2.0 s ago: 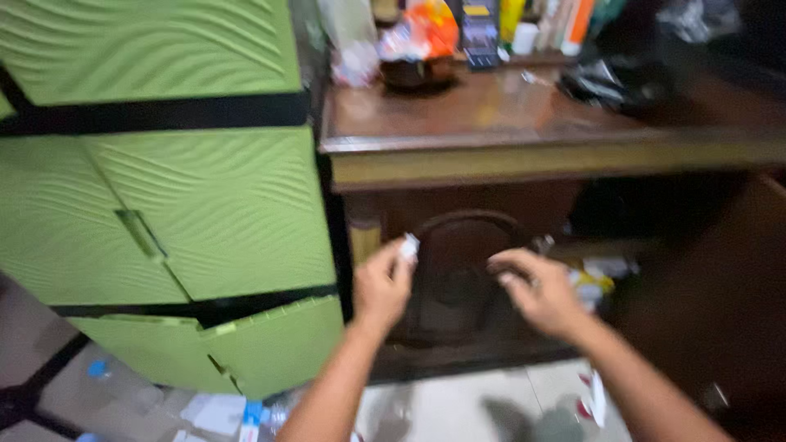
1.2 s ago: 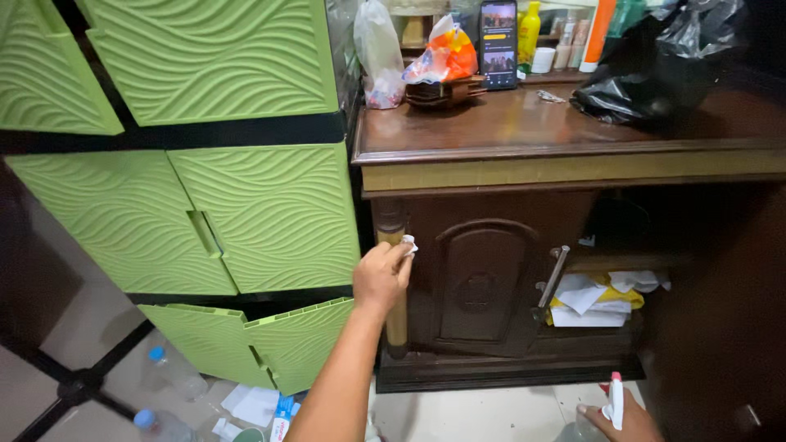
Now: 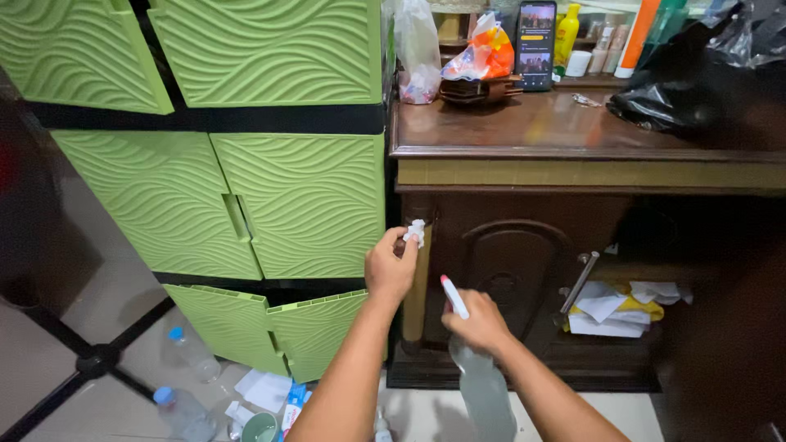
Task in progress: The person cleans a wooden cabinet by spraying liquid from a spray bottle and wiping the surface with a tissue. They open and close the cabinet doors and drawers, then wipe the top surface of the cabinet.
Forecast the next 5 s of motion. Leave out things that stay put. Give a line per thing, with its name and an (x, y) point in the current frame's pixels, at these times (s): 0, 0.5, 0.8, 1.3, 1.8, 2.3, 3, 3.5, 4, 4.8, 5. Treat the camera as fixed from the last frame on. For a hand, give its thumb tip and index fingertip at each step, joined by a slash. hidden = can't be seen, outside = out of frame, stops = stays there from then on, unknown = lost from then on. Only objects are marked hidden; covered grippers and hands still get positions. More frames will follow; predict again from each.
crumpled white tissue: (415, 232) (438, 220) (448, 217) (455, 218) (457, 226) (455, 234) (446, 223) (438, 226) (436, 238) (441, 256) (441, 259)
clear spray bottle with white and red trigger: (480, 374) (543, 392) (602, 397) (631, 402) (622, 410) (648, 434) (612, 382) stops
left hand: (415, 237)/(408, 233) (435, 226)/(433, 226) (445, 233)/(442, 234) (446, 232)/(454, 223) (449, 232)/(456, 227) (448, 236)/(455, 234) (434, 234)/(439, 224) (430, 220)/(403, 208) (433, 216)/(396, 192) (447, 228)/(398, 197) (452, 231)/(405, 195)
right hand: (444, 319)/(448, 311) (534, 349)/(534, 323) (599, 357)/(615, 338) (639, 368)/(661, 369) (612, 401)/(656, 375) (662, 378)/(705, 343) (447, 241)/(448, 211) (441, 231)/(442, 224) (435, 250)/(437, 242) (438, 267)/(438, 258) (440, 273)/(440, 266)

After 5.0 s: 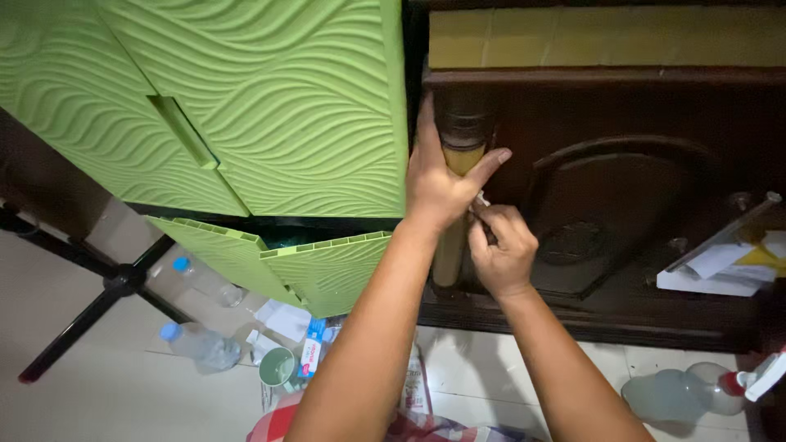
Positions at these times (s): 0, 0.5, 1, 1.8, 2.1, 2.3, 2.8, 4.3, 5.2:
crumpled white tissue: (480, 200) (470, 239) (464, 270) (673, 220) (661, 218) (641, 237) (542, 282) (570, 293) (527, 298)
left hand: (505, 160)/(428, 95) (505, 149)/(429, 95) (500, 153)/(425, 102) (519, 168)/(420, 105) (542, 173)/(442, 116) (549, 173)/(443, 111) (550, 174)/(450, 114) (550, 220)/(566, 192) (555, 224)/(573, 194)
right hand: (477, 221)/(477, 211) (464, 255)/(466, 251) (464, 280)/(464, 275) (675, 229)/(687, 216) (662, 224)/(672, 216) (639, 243)/(648, 236) (540, 281)/(547, 283) (569, 298)/(580, 297) (536, 302)/(535, 301)

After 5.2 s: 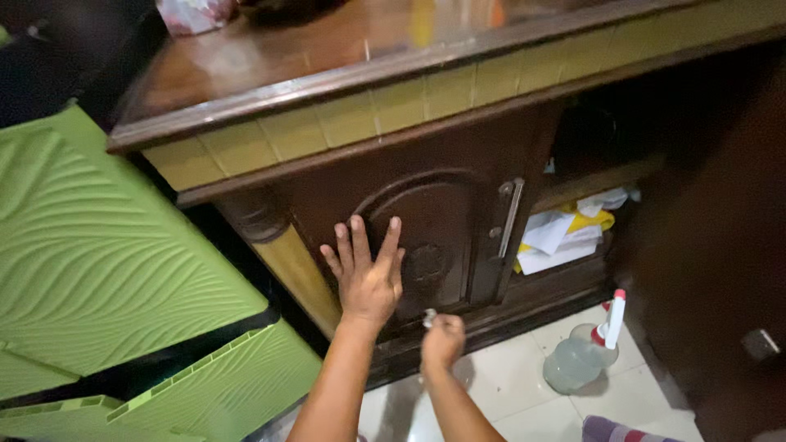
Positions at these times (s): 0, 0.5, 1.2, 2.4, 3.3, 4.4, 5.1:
crumpled white tissue: (430, 318) (473, 212) (462, 204) (422, 201) (267, 223) (146, 227) (238, 199)
left hand: (399, 253)/(397, 225) (401, 256)/(400, 227) (385, 262)/(364, 223) (383, 265)/(365, 222) (409, 277)/(399, 258) (426, 287)/(401, 244) (412, 286)/(402, 246)
right hand: (437, 318)/(437, 317) (473, 224)/(479, 218) (463, 203)/(466, 197) (422, 201)/(428, 188) (279, 229)/(276, 216) (181, 244)/(128, 230) (265, 212)/(236, 202)

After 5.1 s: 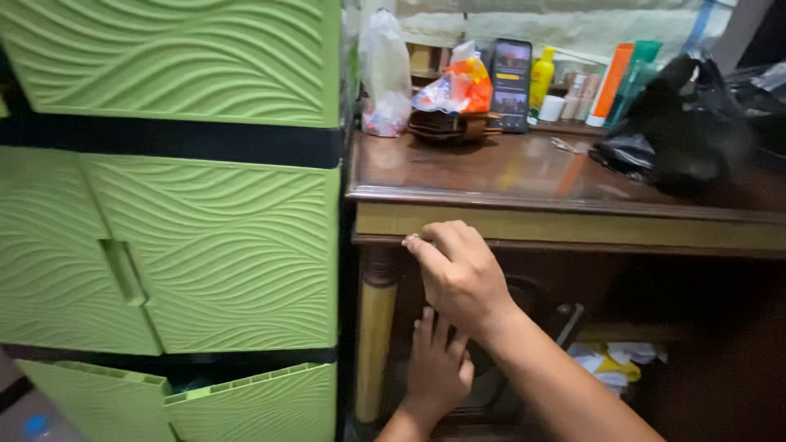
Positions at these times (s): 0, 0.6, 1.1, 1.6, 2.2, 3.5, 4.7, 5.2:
crumpled white tissue: (411, 238) (554, 243) (636, 218) (626, 211) (622, 268) (529, 289) (507, 366) (456, 381)
left hand: (465, 359)/(466, 320) (468, 358)/(472, 314) (468, 359)/(471, 315) (469, 359)/(472, 315) (472, 356)/(476, 314) (476, 356)/(478, 310) (441, 336)/(458, 295) (432, 324)/(448, 284)
right hand: (423, 252)/(412, 239) (571, 266)/(559, 247) (639, 232)/(644, 219) (622, 223)/(629, 211) (624, 277)/(623, 267) (535, 303)/(537, 292) (508, 364)/(512, 364) (461, 382)/(462, 380)

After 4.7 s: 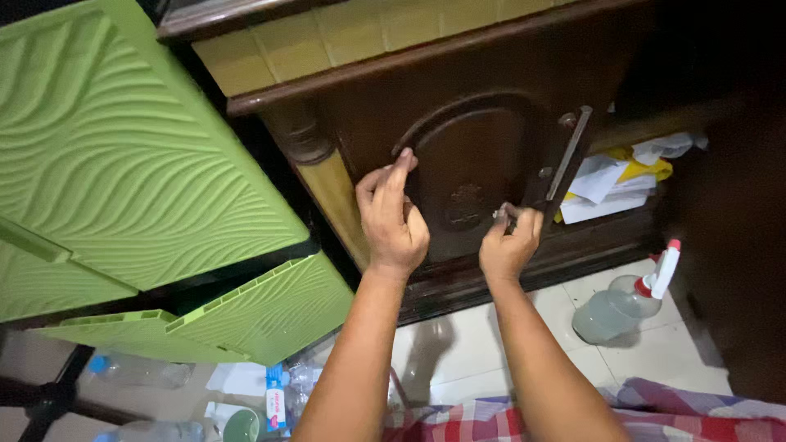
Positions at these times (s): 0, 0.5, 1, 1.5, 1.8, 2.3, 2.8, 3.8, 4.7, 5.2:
crumpled white tissue: (500, 215) (449, 243) (437, 238) (442, 253) (481, 255) (431, 258) (519, 261) (488, 265) (481, 264) (445, 281)
white and pink lotion bottle: hidden (393, 382) (393, 382) (393, 382) (393, 382) (393, 382) (393, 382) hidden (342, 379) (338, 382)
left hand: (403, 207)/(406, 152) (388, 196)/(391, 142) (395, 196)/(396, 151) (431, 226)/(436, 201) (429, 226)/(433, 201) (429, 227)/(433, 201) (422, 236)/(438, 200) (409, 357)/(407, 346) (396, 396)/(368, 378) (436, 307)/(439, 317)
right hand: (501, 212)/(505, 211) (454, 243)/(456, 240) (444, 239)/(445, 237) (447, 252)/(447, 250) (481, 257)/(488, 252) (432, 265)/(435, 264) (515, 259)/(521, 255) (484, 262)/(490, 258) (476, 263)/(483, 259) (440, 284)/(444, 277)

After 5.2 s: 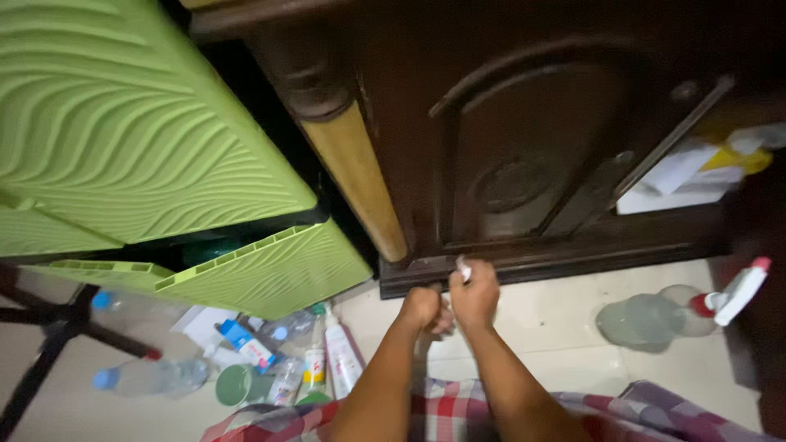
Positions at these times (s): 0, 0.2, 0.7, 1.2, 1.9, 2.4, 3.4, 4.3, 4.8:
crumpled white tissue: (464, 269) (455, 288) (462, 311) (420, 283) (413, 261) (513, 276) (585, 203) hidden hidden
left hand: (449, 294)/(451, 305) (458, 288)/(469, 290) (464, 305)/(458, 307) (426, 288)/(405, 267) (419, 257)/(412, 260) (514, 261)/(516, 262) (580, 181)/(601, 180) unknown
right hand: (457, 272)/(463, 265) (455, 295)/(456, 286) (608, 274)/(650, 279) (651, 204)/(686, 196) (721, 235)/(741, 220) (693, 275)/(713, 266) outside unknown

